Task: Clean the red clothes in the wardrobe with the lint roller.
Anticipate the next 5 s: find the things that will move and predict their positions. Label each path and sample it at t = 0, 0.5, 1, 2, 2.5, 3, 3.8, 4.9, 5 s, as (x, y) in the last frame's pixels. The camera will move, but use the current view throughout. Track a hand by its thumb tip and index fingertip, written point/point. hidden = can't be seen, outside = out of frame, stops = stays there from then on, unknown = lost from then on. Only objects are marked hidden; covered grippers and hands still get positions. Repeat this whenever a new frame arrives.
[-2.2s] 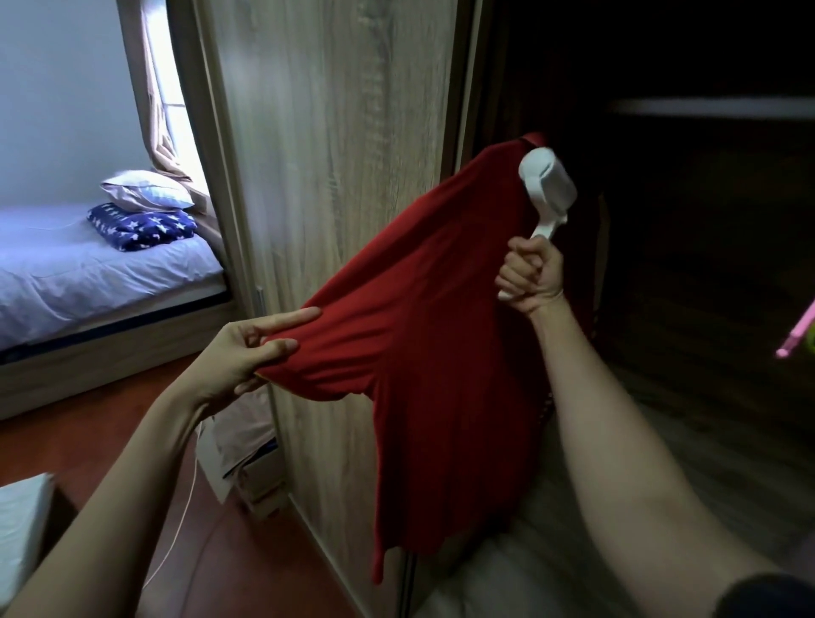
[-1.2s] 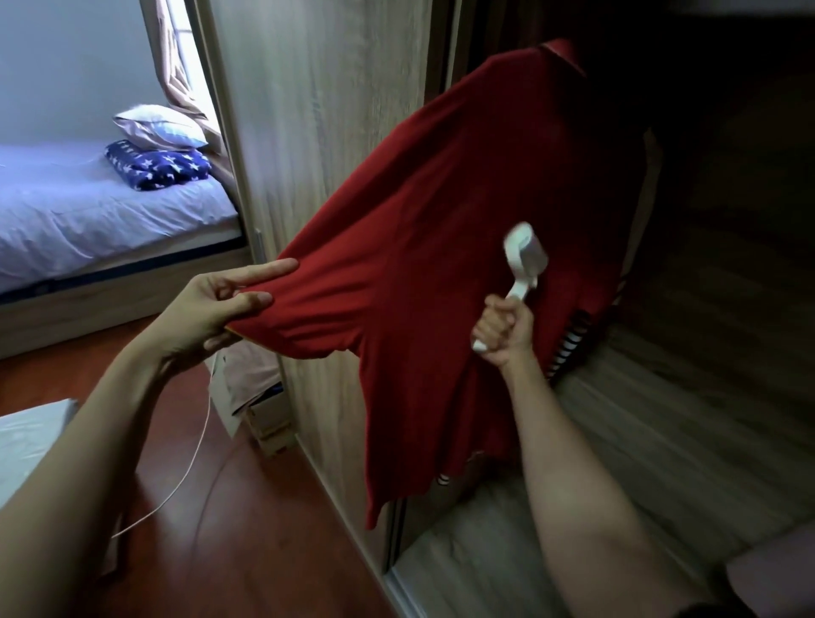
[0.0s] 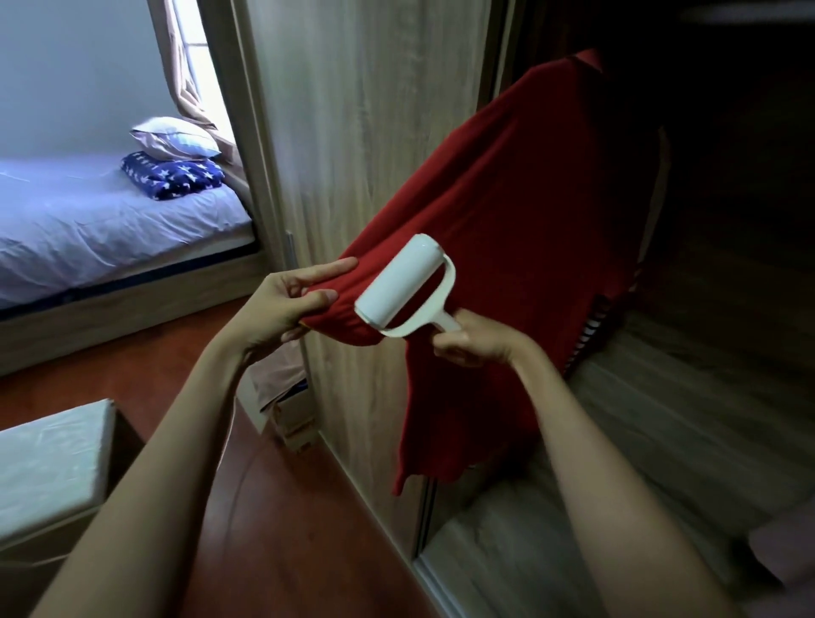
red polo shirt: (503, 248) (487, 248) (497, 257) (493, 252) (491, 250) (503, 249) (502, 251) (487, 244) (485, 240)
white lint roller: (410, 293) (408, 253) (447, 216) hidden hidden (502, 308) (416, 264) (521, 267) (512, 274)
left hand: (336, 297)/(356, 264) (322, 282)/(339, 247) (327, 289)/(345, 256) unknown
right hand: (429, 348)/(452, 356) (415, 317)/(427, 331) (418, 281)/(440, 290) unknown

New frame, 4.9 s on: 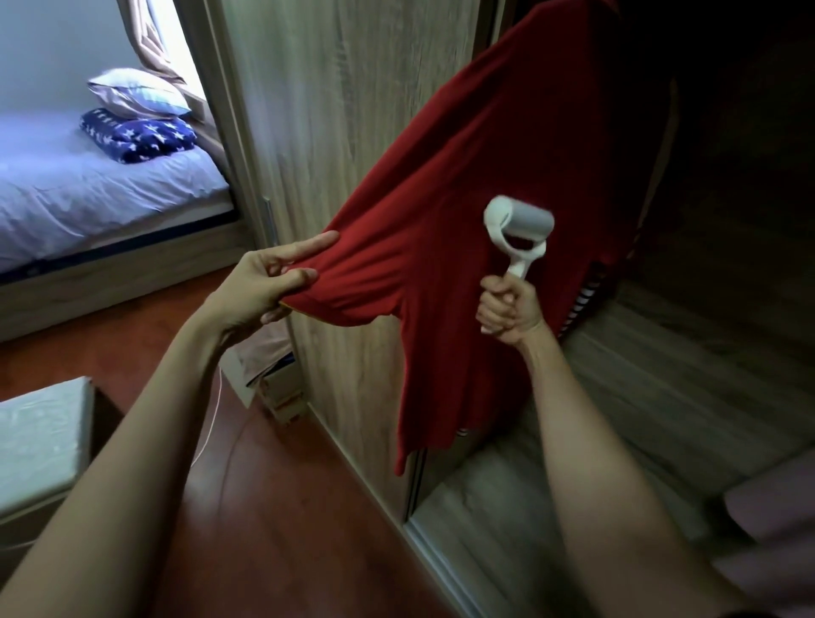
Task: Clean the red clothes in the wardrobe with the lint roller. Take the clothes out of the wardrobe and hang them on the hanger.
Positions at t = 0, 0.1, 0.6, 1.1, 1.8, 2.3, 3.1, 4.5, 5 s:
red polo shirt: (484, 210) (482, 206) (525, 217) (544, 244) stops
white lint roller: (520, 236) (510, 244) (533, 355) (610, 422) outside hidden hidden hidden hidden
left hand: (315, 277)/(335, 237) (316, 278)/(335, 239) (396, 341)/(408, 306) (477, 380)/(480, 342) outside unknown
right hand: (484, 286)/(500, 297) (476, 295)/(500, 302) (495, 402)/(515, 415) (568, 463)/(593, 486) outside unknown

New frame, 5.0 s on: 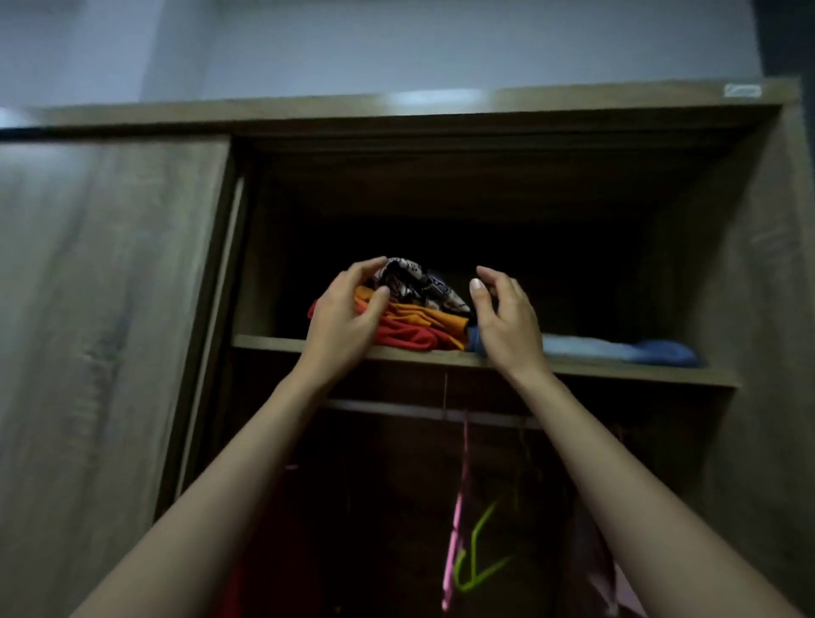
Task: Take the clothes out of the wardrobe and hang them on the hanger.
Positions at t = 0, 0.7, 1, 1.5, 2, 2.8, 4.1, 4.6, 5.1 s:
black and white patterned garment: (420, 285) (410, 287) (405, 275) (402, 294) (391, 293) (584, 267) (574, 301) (567, 318) (575, 323)
left hand: (385, 288)/(385, 261) (418, 281)/(405, 268) (405, 270)/(403, 257) (379, 257)/(373, 277) (385, 280)/(376, 253) (562, 276)/(579, 206) (561, 288)/(552, 271) (520, 309)/(527, 275) (330, 282)/(327, 263)
right hand: (476, 284)/(477, 266) (433, 284)/(439, 274) (439, 280)/(444, 273) (447, 259)/(442, 262) (419, 286)/(414, 256) (601, 267)/(619, 227) (593, 323)/(606, 294) (604, 334)/(617, 309) (411, 302)/(422, 271)

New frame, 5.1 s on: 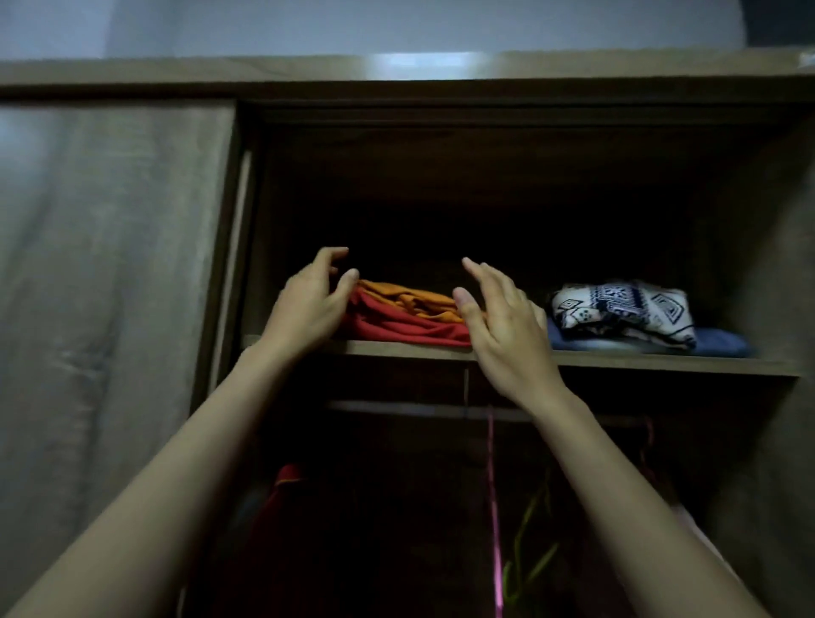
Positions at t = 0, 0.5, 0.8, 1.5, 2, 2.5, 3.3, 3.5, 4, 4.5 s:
orange T-shirt: (407, 299) (422, 301) (431, 304) (432, 272) (429, 303) (480, 327) outside outside outside outside
left hand: (355, 272)/(347, 252) (391, 275)/(387, 276) (413, 281)/(388, 291) (392, 249)/(399, 247) (422, 306)/(408, 237) (442, 375)/(408, 200) outside outside outside outside
right hand: (458, 293)/(463, 259) (452, 307)/(463, 290) (453, 311)/(462, 302) (462, 305)/(488, 257) (481, 323)/(474, 280) (526, 395)/(551, 329) outside outside outside outside

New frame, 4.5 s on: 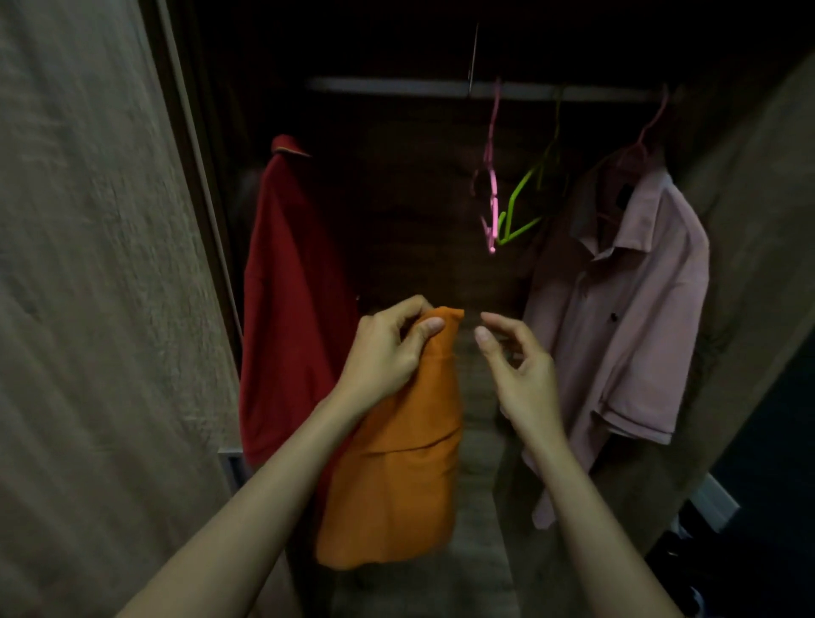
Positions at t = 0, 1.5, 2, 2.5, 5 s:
orange T-shirt: (401, 446) (436, 430) (466, 486) (435, 452) (384, 400)
pink plastic hanger: (492, 191) (492, 191) (492, 191) (492, 191) (542, 352)
left hand: (440, 315)/(431, 333) (424, 295)/(421, 310) (473, 390)/(454, 362) (413, 364)/(442, 351) (383, 294)/(392, 263)
right hand: (479, 334)/(482, 318) (473, 312)/(464, 311) (465, 330)/(456, 330) (514, 317)/(503, 321) (633, 415)/(600, 403)

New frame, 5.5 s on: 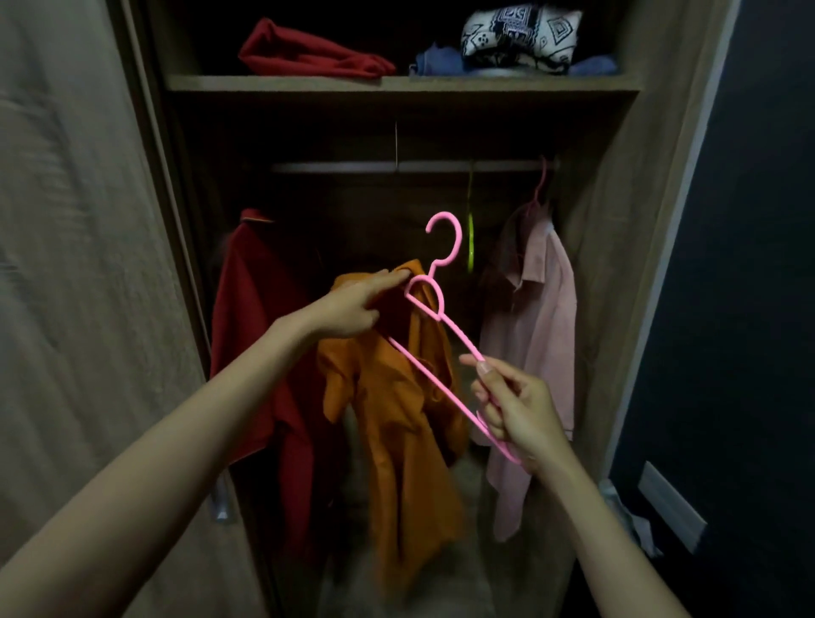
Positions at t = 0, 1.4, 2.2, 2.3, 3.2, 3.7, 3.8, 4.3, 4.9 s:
orange T-shirt: (397, 420) (400, 478) (408, 474) (410, 468) (417, 407) (337, 354) (330, 347) (327, 349) (298, 297)
pink plastic hanger: (439, 334) (392, 323) (402, 303) (413, 300) (413, 265) (336, 216) (332, 201) (336, 205) (281, 177)
left hand: (368, 316)/(404, 273) (359, 318)/(351, 320) (378, 309)/(374, 305) (370, 301)/(371, 291) (245, 280)/(224, 238) (187, 268)/(144, 227) (187, 270)/(146, 227) (184, 274)/(151, 232) (219, 142)/(197, 84)
right hand: (481, 367)/(462, 360) (488, 353)/(491, 363) (473, 325)/(466, 338) (485, 321)/(476, 330) (469, 301)/(463, 311) (373, 250)/(364, 256) (364, 234)/(355, 239) (359, 238)/(357, 241) (344, 74)/(361, 41)

